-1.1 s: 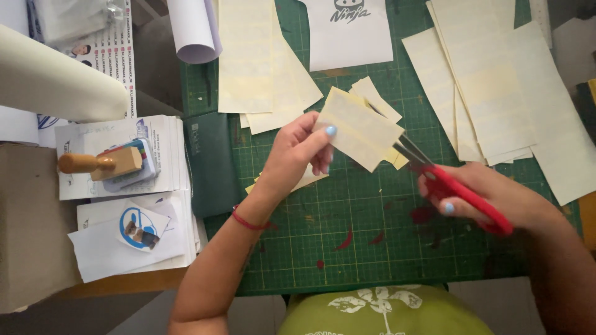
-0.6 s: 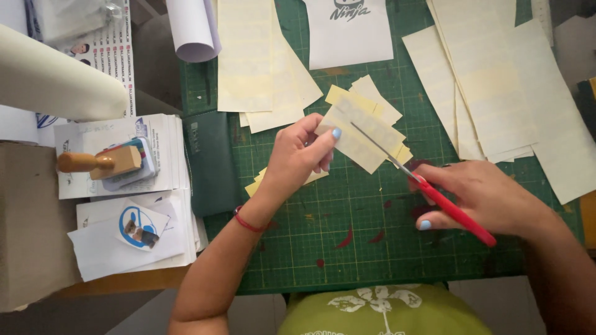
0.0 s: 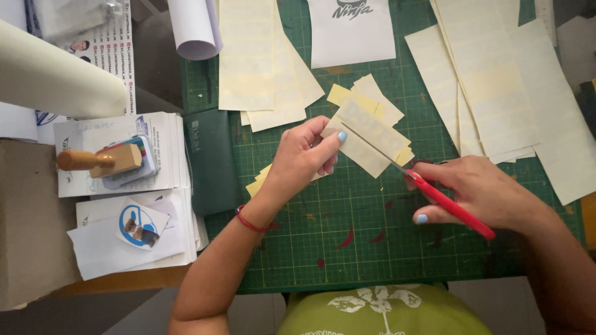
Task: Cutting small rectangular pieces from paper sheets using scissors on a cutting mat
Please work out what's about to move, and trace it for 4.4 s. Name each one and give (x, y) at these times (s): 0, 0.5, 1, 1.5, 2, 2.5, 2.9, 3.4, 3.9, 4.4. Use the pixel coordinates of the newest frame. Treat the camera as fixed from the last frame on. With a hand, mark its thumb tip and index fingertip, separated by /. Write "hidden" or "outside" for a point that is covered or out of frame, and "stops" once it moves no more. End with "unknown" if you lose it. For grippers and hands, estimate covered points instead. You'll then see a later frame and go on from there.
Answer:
red-handled scissors: (417, 180) (418, 177) (421, 178) (417, 179) (414, 172) (424, 178) (436, 187) (448, 192) (455, 196) (450, 209)
small cream paper piece: (365, 138) (365, 138) (370, 140) (380, 156) (348, 172) (281, 188) (354, 133) (354, 125) stops
cream paper strip: hidden hidden hidden hidden hidden hidden hidden (333, 160) (334, 159) (329, 138)
left hand: (343, 137)/(342, 147) (343, 137)/(337, 151) (342, 131)/(339, 155) (354, 146)/(346, 167) (329, 150)/(334, 159) (256, 174)/(279, 166) (340, 155)/(334, 91) (327, 160)/(330, 137) (323, 152)/(312, 143) (326, 135)/(320, 142)
right hand: (413, 217)/(412, 192) (418, 210)/(420, 197) (421, 213)/(422, 200) (415, 209)/(418, 200) (413, 204)/(420, 200) (422, 210)/(425, 212) (439, 220)/(432, 221) (446, 223)/(435, 223) (453, 223)/(440, 227) (449, 238)/(437, 238)

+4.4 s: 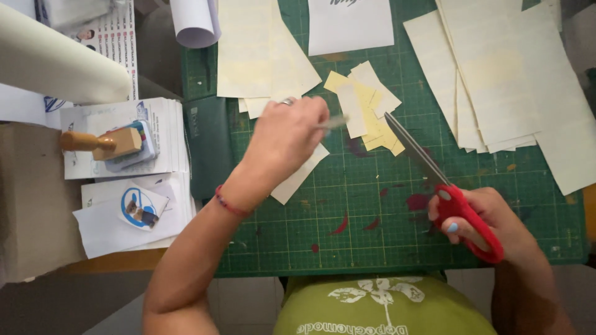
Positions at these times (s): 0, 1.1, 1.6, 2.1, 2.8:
red-handled scissors: (447, 195) (464, 170) (471, 139) (463, 160) (478, 159)
cream paper strip: (328, 124) (303, 178) stops
bunch of yellow and cream paper strips: (370, 109) (381, 117) (379, 124) (376, 139) (369, 145)
left hand: (324, 120)/(318, 127) (335, 107)/(392, 92) (350, 118)/(376, 101) (358, 143)/(374, 119) (283, 32)/outside
right hand: (444, 222)/(434, 224) (459, 190)/(442, 202) (478, 159)/(467, 180) (470, 179)/(470, 198) (475, 183)/(449, 194)

